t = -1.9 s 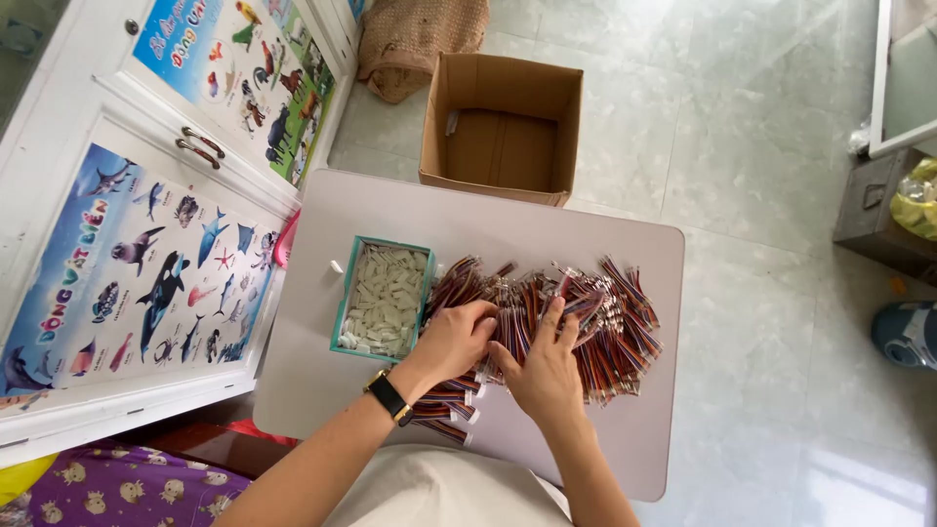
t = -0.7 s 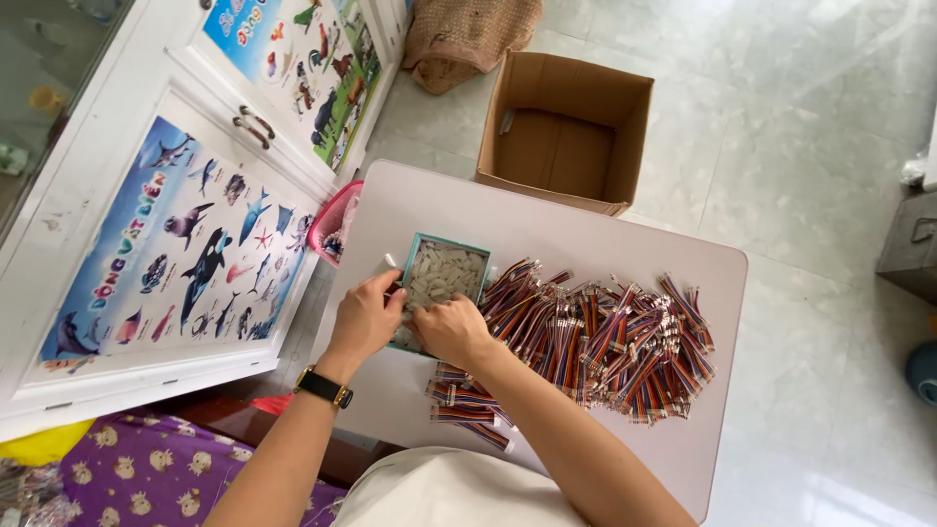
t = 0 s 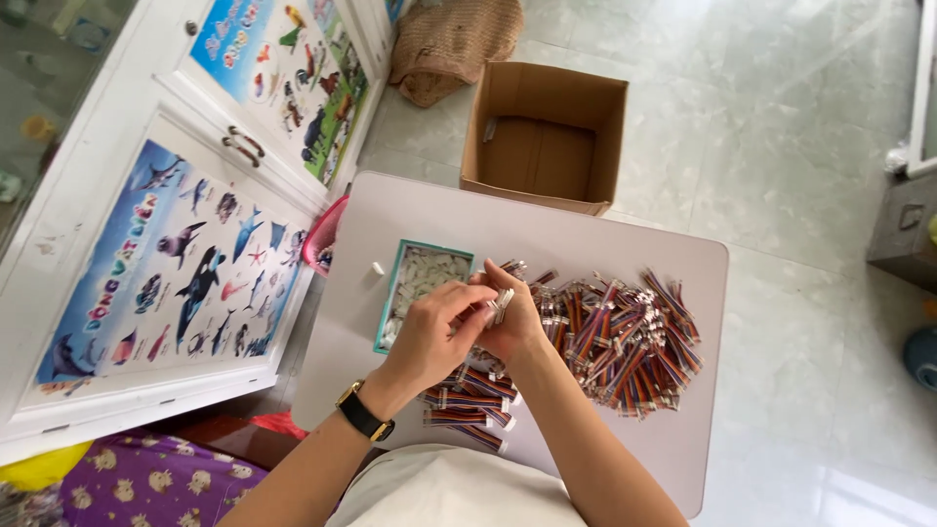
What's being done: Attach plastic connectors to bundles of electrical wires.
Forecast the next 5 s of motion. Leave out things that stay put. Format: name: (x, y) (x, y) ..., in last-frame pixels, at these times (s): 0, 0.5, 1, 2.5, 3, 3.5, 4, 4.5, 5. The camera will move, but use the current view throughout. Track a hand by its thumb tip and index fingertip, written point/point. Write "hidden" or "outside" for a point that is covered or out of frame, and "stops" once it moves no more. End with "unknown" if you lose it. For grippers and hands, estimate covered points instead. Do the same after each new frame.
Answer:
handful of white plastic connectors: (499, 303) (645, 332) hidden hidden hidden (588, 362) (580, 361) (567, 377) (583, 393)
multicolored wire bundle: hidden hidden hidden (544, 345) (534, 402) (542, 336) (538, 353) (537, 369) (540, 377)
left hand: (490, 309)/(499, 295) (578, 352)/(555, 336) (573, 348)/(582, 342) (555, 316)/(572, 320) (568, 369)/(581, 378) (546, 331)/(560, 335) (537, 360)/(542, 369) (541, 376)/(548, 385) (534, 385)/(533, 396)
right hand: (492, 259)/(479, 277) (646, 288)/(630, 280) (588, 339)/(577, 363) (547, 385)/(525, 392) (566, 337)/(542, 327) (611, 306)/(569, 303) (586, 338)/(557, 321) (563, 355)/(539, 329) (577, 369)/(553, 355)

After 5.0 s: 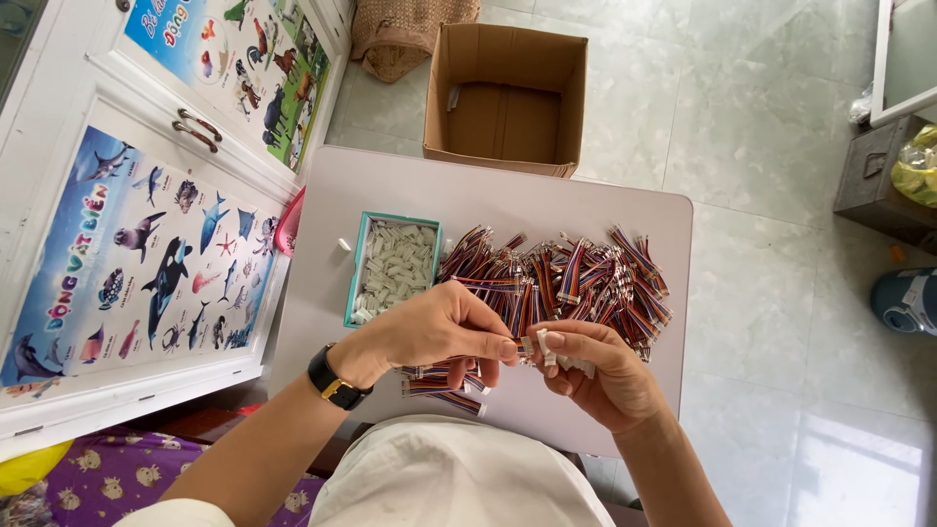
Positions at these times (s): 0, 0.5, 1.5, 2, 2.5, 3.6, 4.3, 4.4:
multicolored wire bundle: (520, 347) (522, 345) (511, 342) (518, 331) (513, 337) (507, 331) hidden hidden
multicolored wire bundle: (571, 272) (571, 272) (571, 272) (571, 272) (571, 272) (571, 272) (571, 272) (592, 277)
left hand: (512, 354)/(512, 366) (516, 355)/(521, 362) (511, 352)/(498, 360) (507, 334)/(515, 359) (507, 339)/(505, 356) (505, 339)/(498, 341) (508, 340)/(504, 337) (533, 322)/(534, 320)
right hand: (557, 337)/(533, 325) (553, 343)/(534, 328) (535, 347)/(528, 334) (538, 332)/(536, 318) (523, 340)/(523, 327) (523, 334)/(517, 322) (585, 302)/(586, 306) (598, 298)/(597, 302)

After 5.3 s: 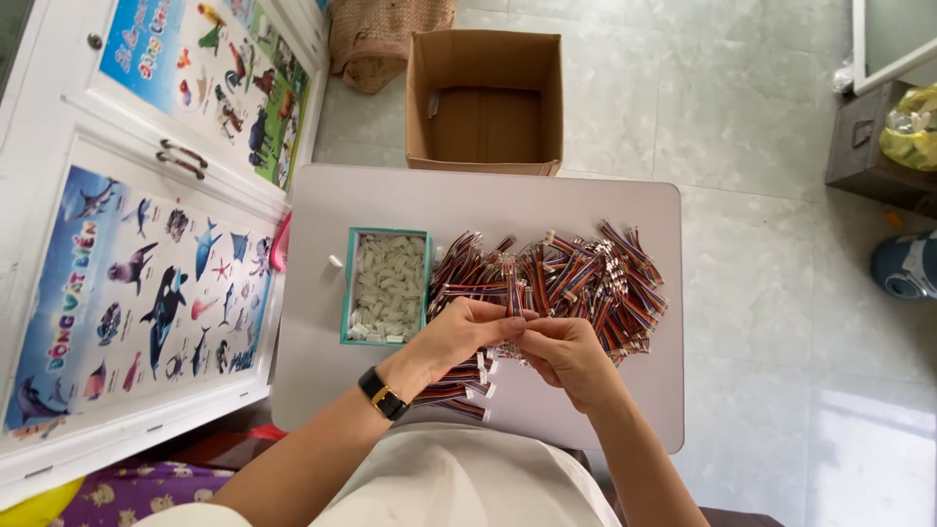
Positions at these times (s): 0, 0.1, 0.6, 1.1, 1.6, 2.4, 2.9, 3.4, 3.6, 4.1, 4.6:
handful of white plastic connectors: hidden hidden hidden (549, 306) (548, 331) hidden hidden hidden hidden hidden hidden
multicolored wire bundle: (514, 293) (504, 295) (482, 352) (494, 298) (487, 331) (490, 356) (492, 359) (494, 358) (493, 355) (495, 349) (497, 343)
left hand: (528, 321)/(534, 324) (522, 315)/(529, 320) (521, 320)/(531, 331) (503, 284)/(515, 284) (502, 325)/(512, 333) (496, 358)/(500, 366) (494, 356)/(497, 361) (496, 358)/(496, 362) (494, 360)/(498, 359) (495, 352)/(501, 355) (497, 344)/(495, 364)
right hand: (516, 334)/(512, 339) (511, 339)/(509, 342) (519, 301)/(507, 292) (546, 267)/(519, 260) (530, 312)/(507, 289) (518, 354)/(505, 334) (527, 344)/(510, 322) (523, 345)/(508, 322) (524, 343)/(509, 321) stops

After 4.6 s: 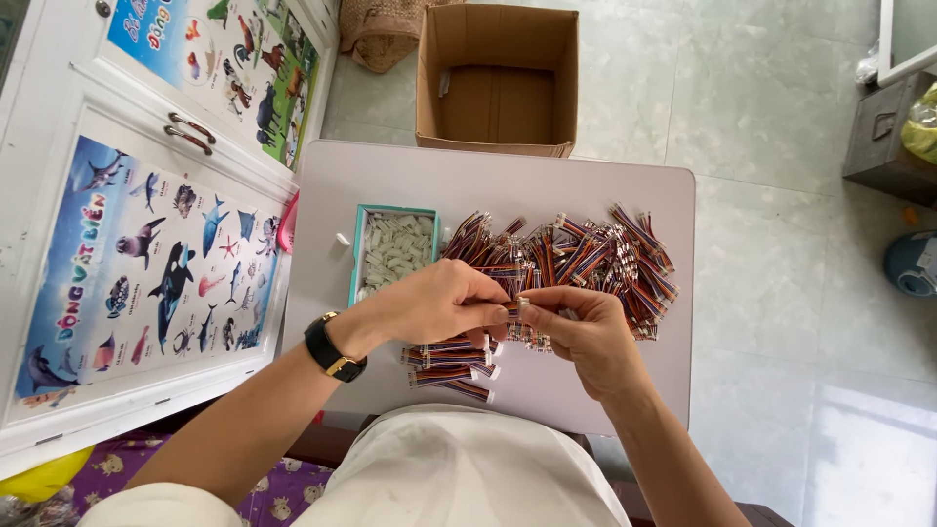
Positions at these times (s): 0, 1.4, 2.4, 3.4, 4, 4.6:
handful of white plastic connectors: hidden (545, 285) hidden (570, 311) (539, 318) hidden
multicolored wire bundle: hidden (501, 271) (490, 263) (498, 297) (511, 314) (512, 313)
left hand: (506, 317)/(503, 337) (503, 290)/(520, 262) (490, 243)/(507, 238) (509, 280)/(522, 277) (518, 325)/(528, 328) (507, 319)/(511, 326)
right hand: (526, 315)/(525, 298) (528, 291)/(518, 291) (508, 306)/(499, 308) (562, 273)/(526, 242) (534, 304)/(514, 276) (545, 313)/(526, 291)

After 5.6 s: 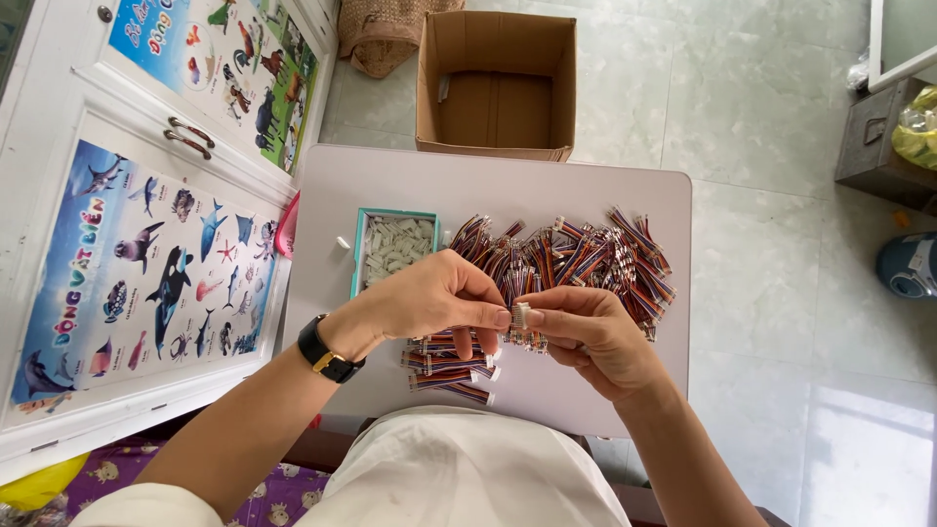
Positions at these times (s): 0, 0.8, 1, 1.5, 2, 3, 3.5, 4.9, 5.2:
multicolored wire bundle: (509, 318) (507, 303) (503, 303) (507, 300) (502, 300) (502, 298) (500, 300) (495, 340) (478, 346)
left hand: (505, 323)/(509, 332) (502, 308)/(499, 327) (497, 308)/(501, 337) (503, 309)/(498, 333) (500, 303)/(491, 326) (503, 290)/(489, 311) (503, 303)/(488, 329) (494, 330)/(488, 343) (474, 347)/(476, 340)
right hand: (536, 319)/(522, 299) (521, 311)/(519, 298) (528, 307)/(526, 291) (519, 305)/(516, 294) (514, 307)/(511, 294) (516, 303)/(513, 292) (510, 310)/(507, 299) (517, 341)/(509, 330) (564, 307)/(574, 318)

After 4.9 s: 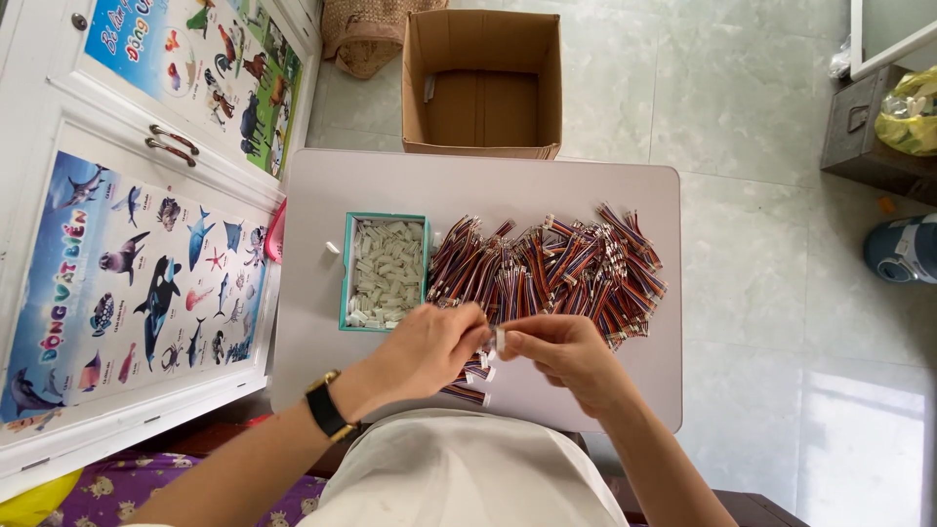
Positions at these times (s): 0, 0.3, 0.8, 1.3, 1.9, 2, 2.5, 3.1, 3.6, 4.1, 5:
multicolored wire bundle: hidden hidden (536, 283) (519, 277) (495, 348) (494, 348) (484, 315) (481, 344) (501, 335) stops
left hand: (486, 330)/(481, 343) (468, 347)/(469, 340) (542, 304)/(565, 300) (532, 298)/(548, 290) (529, 320)/(544, 324) (528, 320)/(541, 330) (501, 292)/(514, 299) (504, 334)/(515, 339) (497, 342)/(499, 351) stops
right hand: (510, 340)/(501, 329) (556, 304)/(566, 313) (570, 318)/(570, 320) (528, 327)/(510, 331) (533, 291)/(523, 291) (533, 291)/(523, 289) (553, 288)/(531, 266) (524, 327)/(510, 306) (531, 329)/(516, 306) (527, 335)/(511, 311) (516, 337)/(514, 319)

